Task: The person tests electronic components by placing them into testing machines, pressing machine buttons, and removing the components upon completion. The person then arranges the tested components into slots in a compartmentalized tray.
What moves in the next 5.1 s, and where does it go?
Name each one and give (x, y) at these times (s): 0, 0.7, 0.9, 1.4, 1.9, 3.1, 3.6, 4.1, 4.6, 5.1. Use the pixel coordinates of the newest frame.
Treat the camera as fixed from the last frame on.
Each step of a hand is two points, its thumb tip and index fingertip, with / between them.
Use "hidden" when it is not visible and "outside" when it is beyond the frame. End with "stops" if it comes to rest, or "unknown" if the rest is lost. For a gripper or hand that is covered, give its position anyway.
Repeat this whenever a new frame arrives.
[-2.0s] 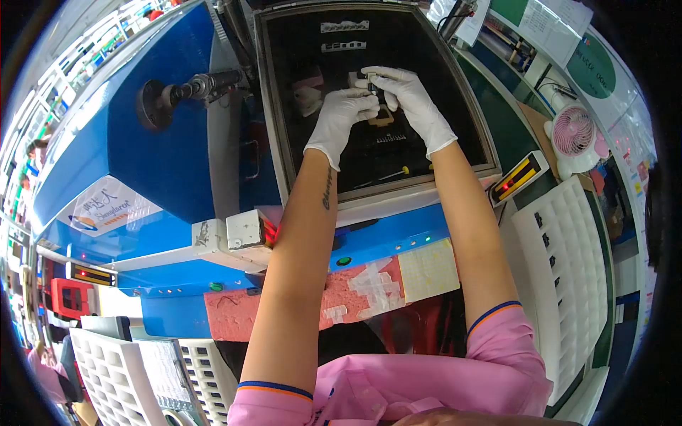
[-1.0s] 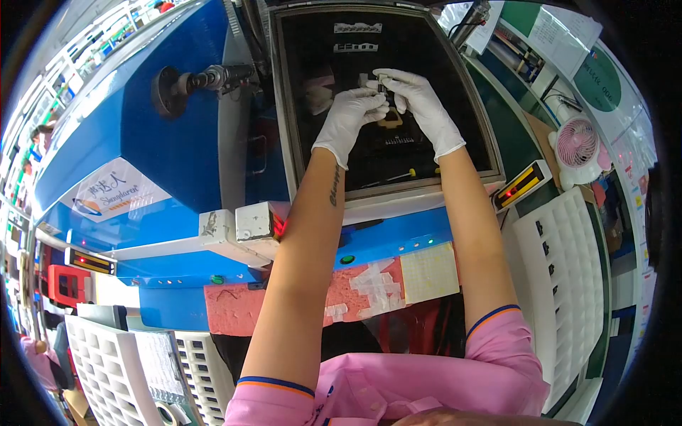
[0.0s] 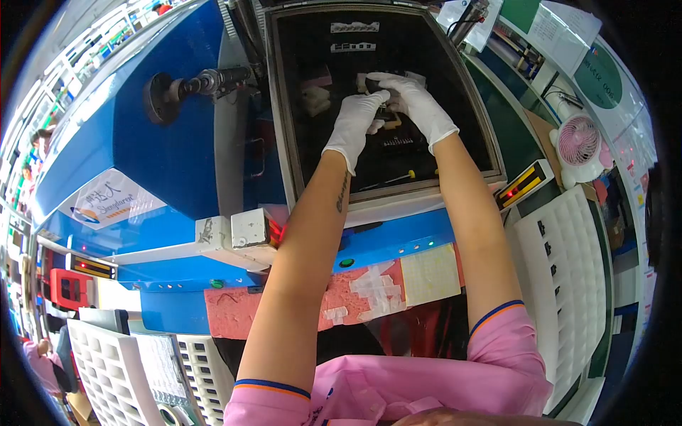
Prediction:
small black fixture clamp with metal latch: (384, 97) (387, 76) (387, 77) (388, 77) (389, 79) (385, 88) (382, 84) (382, 84) hidden hidden
left hand: (384, 87)/(383, 104) (360, 60)/(385, 83) (360, 60)/(385, 82) (360, 60)/(382, 82) (363, 66)/(368, 86) (342, 106)/(315, 91) (395, 213)/(395, 194) (350, 290)/(344, 261) (335, 319)/(325, 277) (154, 393)/(155, 363)
right hand: (385, 82)/(373, 77) (392, 80)/(380, 68) (390, 81)/(379, 68) (389, 81)/(379, 68) (392, 80)/(378, 67) (382, 86)/(377, 77) (440, 86)/(445, 70) (449, 238)/(477, 221) (426, 254)/(443, 231) (165, 386)/(153, 380)

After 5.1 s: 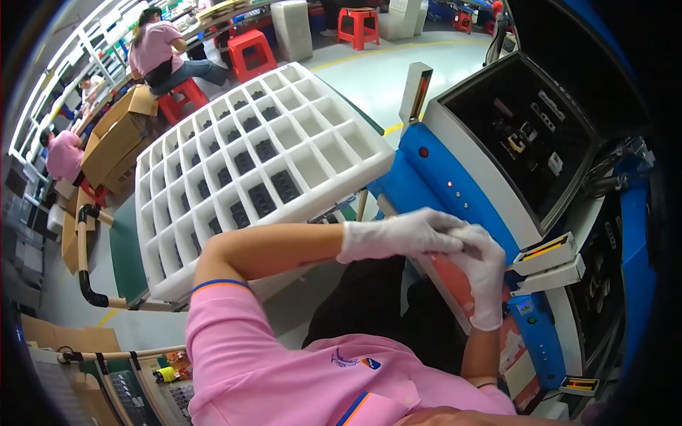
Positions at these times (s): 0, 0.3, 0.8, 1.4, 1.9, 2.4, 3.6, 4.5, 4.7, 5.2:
bunch of small black components: hidden (312, 114) (262, 107) (270, 116) (274, 112) (268, 111) (266, 110) (270, 111) (273, 111) (272, 118)
small black component: hidden (373, 149) (278, 129) stops
left hand: (464, 247)/(469, 231) (323, 104)/(334, 109) (263, 92)/(279, 95) (283, 100)/(290, 94) (279, 94)/(290, 104) (274, 91)/(277, 97) (262, 80)/(283, 95) (258, 79)/(287, 101) (257, 79)/(287, 100) (263, 79)/(291, 97)
right hand: (450, 250)/(456, 235) (382, 158)/(381, 151) (288, 127)/(285, 126) (281, 108)/(278, 100) (287, 112)/(285, 106) (293, 129)/(290, 122) (292, 142)/(288, 137) (287, 130)/(285, 127) (293, 139)/(293, 132) (277, 120)/(275, 112)

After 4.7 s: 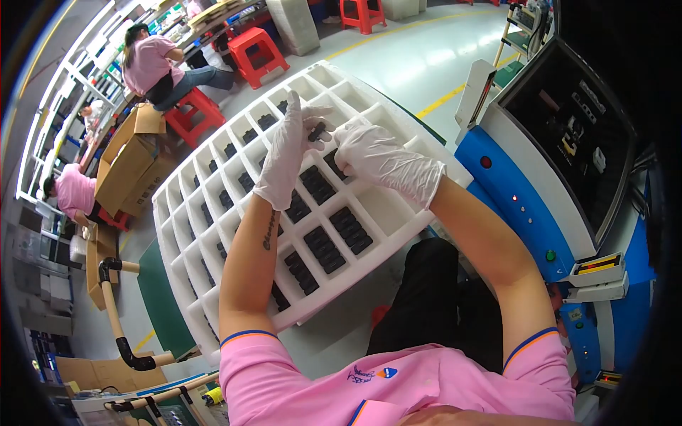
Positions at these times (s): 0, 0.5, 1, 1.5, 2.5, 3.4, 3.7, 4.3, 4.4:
bunch of small black components: (317, 132) (321, 144) (343, 174) hidden hidden hidden hidden hidden hidden
small black fixture clamp with metal latch: (572, 135) (572, 135) (572, 135) (572, 135) (570, 134) (586, 113) stops
left hand: (289, 92)/(331, 114) (301, 92)/(338, 110) (298, 93)/(335, 116) (290, 99)/(313, 109) (320, 119)/(300, 105) (315, 117)/(300, 109) unknown
right hand: (349, 167)/(347, 157) (327, 147)/(323, 135) (359, 171)/(354, 168) (406, 159)/(404, 151) (582, 124)/(579, 123) (588, 117)/(590, 111) stops

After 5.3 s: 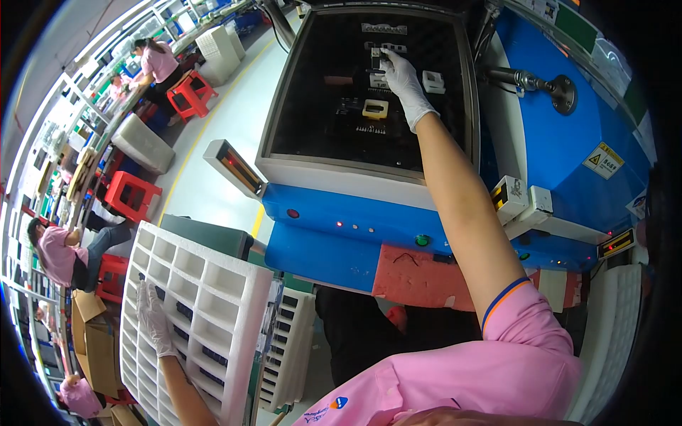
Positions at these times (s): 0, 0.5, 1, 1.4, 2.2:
small black fixture clamp with metal latch: (376, 59) (374, 59) (375, 85) (374, 95) (377, 115)
right hand: (376, 61)/(378, 50) (377, 62)/(377, 51) (373, 72)/(369, 67) (372, 77)/(369, 71) (384, 111)/(380, 90)

